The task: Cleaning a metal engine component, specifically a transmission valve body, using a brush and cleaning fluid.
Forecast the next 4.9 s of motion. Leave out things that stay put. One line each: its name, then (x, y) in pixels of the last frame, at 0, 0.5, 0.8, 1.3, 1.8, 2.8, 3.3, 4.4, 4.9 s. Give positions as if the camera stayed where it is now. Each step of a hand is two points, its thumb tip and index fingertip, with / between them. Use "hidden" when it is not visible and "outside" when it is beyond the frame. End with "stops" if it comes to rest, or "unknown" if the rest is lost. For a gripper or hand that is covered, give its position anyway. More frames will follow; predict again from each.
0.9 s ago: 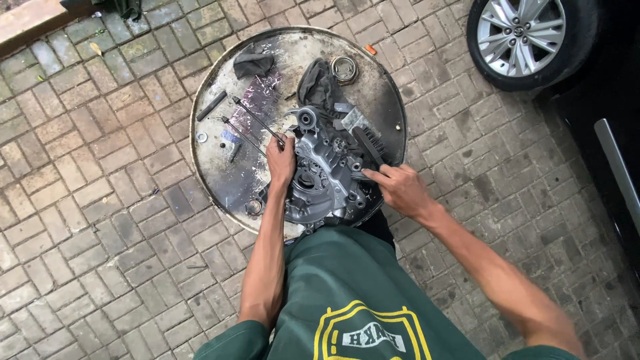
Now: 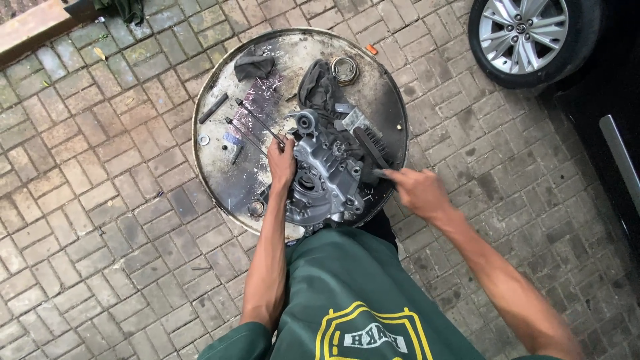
folded gray sandpaper piece: (379, 173) (378, 176) (374, 169) (367, 168) (371, 157) hidden hidden hidden (383, 168)
left hand: (293, 141)/(291, 148) (296, 141)/(293, 148) (293, 141)/(291, 148) (292, 142)/(290, 148) (290, 143)/(289, 150) (305, 141)/(301, 147) (313, 142)/(309, 148) stops
right hand: (399, 182)/(385, 177) (385, 185)/(380, 178) (381, 170)/(378, 169) (365, 172)/(370, 174) (361, 164)/(364, 167) (369, 164)/(362, 167) (375, 169)/(366, 174) (369, 176)/(357, 180) (377, 170)/(370, 166)

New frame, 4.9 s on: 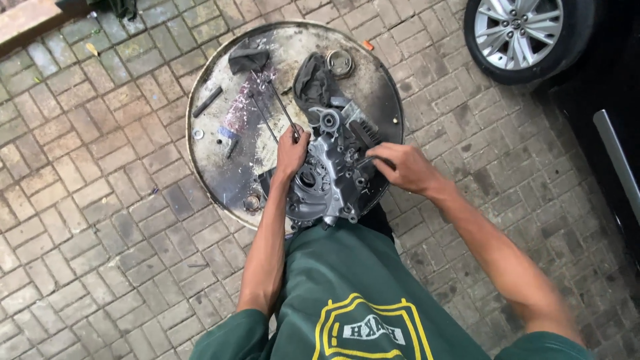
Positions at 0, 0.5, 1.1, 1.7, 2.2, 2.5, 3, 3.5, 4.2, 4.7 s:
folded gray sandpaper piece: (378, 161) (367, 171) hidden hidden (375, 157) (366, 166) (364, 162) (371, 173) (375, 165) (372, 160)
right hand: (373, 162)/(366, 158) (364, 176)/(361, 168) (365, 172)/(364, 167) (368, 170)/(365, 170) (366, 164)/(379, 169) (360, 167)/(371, 178) (360, 170)/(365, 170) (365, 177)/(363, 177) (367, 165)/(368, 166) (368, 163)/(366, 160)

